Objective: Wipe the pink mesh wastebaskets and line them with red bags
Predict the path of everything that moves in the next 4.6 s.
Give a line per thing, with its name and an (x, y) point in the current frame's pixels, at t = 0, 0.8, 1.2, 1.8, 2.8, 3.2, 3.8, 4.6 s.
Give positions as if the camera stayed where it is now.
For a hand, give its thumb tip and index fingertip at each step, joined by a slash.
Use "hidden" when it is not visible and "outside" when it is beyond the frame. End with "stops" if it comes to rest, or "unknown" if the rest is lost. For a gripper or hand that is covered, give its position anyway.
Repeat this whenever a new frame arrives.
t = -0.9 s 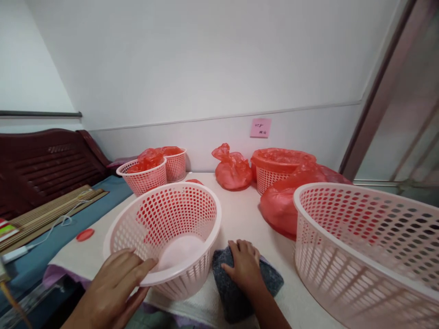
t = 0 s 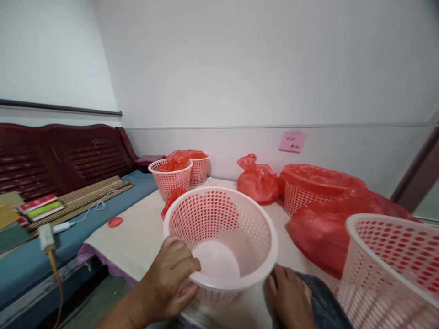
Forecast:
pink mesh wastebasket: (219, 245) (241, 231) (241, 238) stops
dark gray cleaning cloth: (290, 301) (301, 289) (304, 292) (307, 295) (306, 296) (302, 293) stops
red plastic bag: (171, 207) (171, 207) (171, 207) (179, 214) (162, 229) (147, 217) (138, 215) (240, 214)
left hand: (193, 275)/(200, 274) (218, 255)/(216, 233) (190, 243)/(190, 242) (188, 229)/(190, 232) (170, 252)/(170, 249) (152, 240)/(151, 225) (125, 235)/(127, 213) (221, 241)/(228, 233)

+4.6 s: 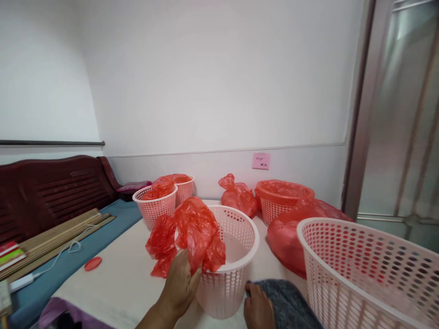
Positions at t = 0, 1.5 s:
dark gray cleaning cloth: (283, 303) outside
red plastic bag: (198, 234) (183, 246)
left hand: (201, 261)/(207, 253) (166, 258)/(169, 246)
right hand: (254, 300)/(245, 288) (268, 265)/(266, 255)

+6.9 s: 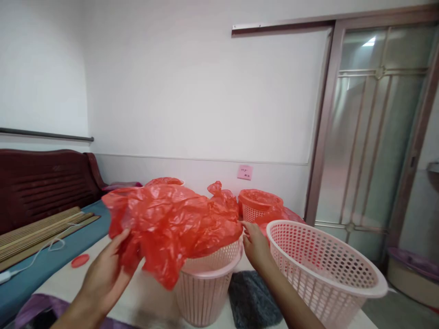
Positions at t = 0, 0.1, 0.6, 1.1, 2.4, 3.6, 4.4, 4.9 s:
pink mesh wastebasket: (205, 281) (205, 281) (205, 281) (205, 281) (205, 281) (205, 281) (192, 267) (181, 269)
red plastic bag: (171, 227) (177, 227) (196, 242) (200, 235) (199, 245) (215, 259) (227, 290) (229, 296)
left hand: (133, 231)/(138, 225) (139, 228)/(143, 221) (181, 237)/(188, 236) (166, 229)/(165, 233) (171, 221)/(166, 227) (183, 260)/(182, 264) (173, 279)/(162, 294) (237, 287)/(222, 245)
right hand: (244, 234)/(237, 222) (247, 236)/(240, 223) (218, 255)/(215, 234) (247, 229)/(246, 229) (232, 255)/(228, 256) (247, 252)/(244, 250) (248, 263)/(247, 245) (242, 266)/(238, 245)

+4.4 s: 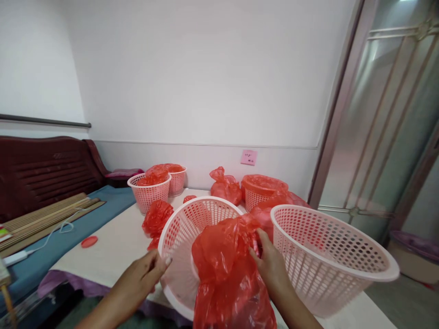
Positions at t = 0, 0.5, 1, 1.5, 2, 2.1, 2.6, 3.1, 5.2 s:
pink mesh wastebasket: (191, 256) (180, 257) (183, 271) (179, 276) (163, 279) (162, 278) (186, 284) (184, 279) (209, 264)
red plastic bag: (230, 272) (232, 279) (223, 270) (224, 273) (211, 265) (210, 265) (216, 263) (214, 254) (211, 236)
left hand: (175, 262)/(164, 276) (241, 273)/(225, 230) (196, 222)/(198, 226) (204, 230)/(205, 223) (194, 198)/(189, 207) (195, 197)/(189, 205) (188, 212)/(182, 219) (177, 209)/(169, 225) unknown
right hand: (252, 247)/(251, 230) (246, 250)/(242, 230) (248, 249)/(248, 225) (247, 252)/(247, 225) (251, 259)/(244, 225) (251, 260)/(245, 225) (252, 255)/(247, 228) (247, 248)/(243, 227) (249, 237)/(246, 227)

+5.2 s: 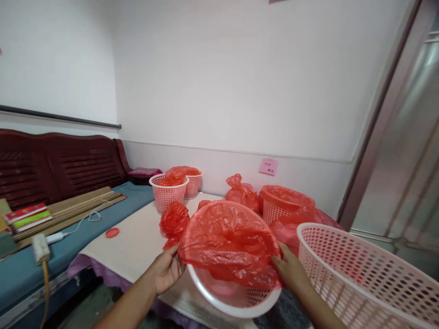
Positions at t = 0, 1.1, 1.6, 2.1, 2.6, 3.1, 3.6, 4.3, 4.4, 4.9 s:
pink mesh wastebasket: (230, 276) (227, 257) (227, 258) stops
red plastic bag: (230, 245) (231, 228) (231, 227) (227, 228) (229, 225) (231, 226) (230, 225) (228, 229) stops
right hand: (274, 254)/(269, 242) (263, 239)/(264, 241) (260, 237)/(262, 241) (265, 242)/(263, 240) (261, 243)/(259, 242) (264, 258)/(262, 249) (262, 257)/(258, 254) (262, 259)/(260, 263) (261, 258)/(259, 262) (271, 249)/(269, 253)

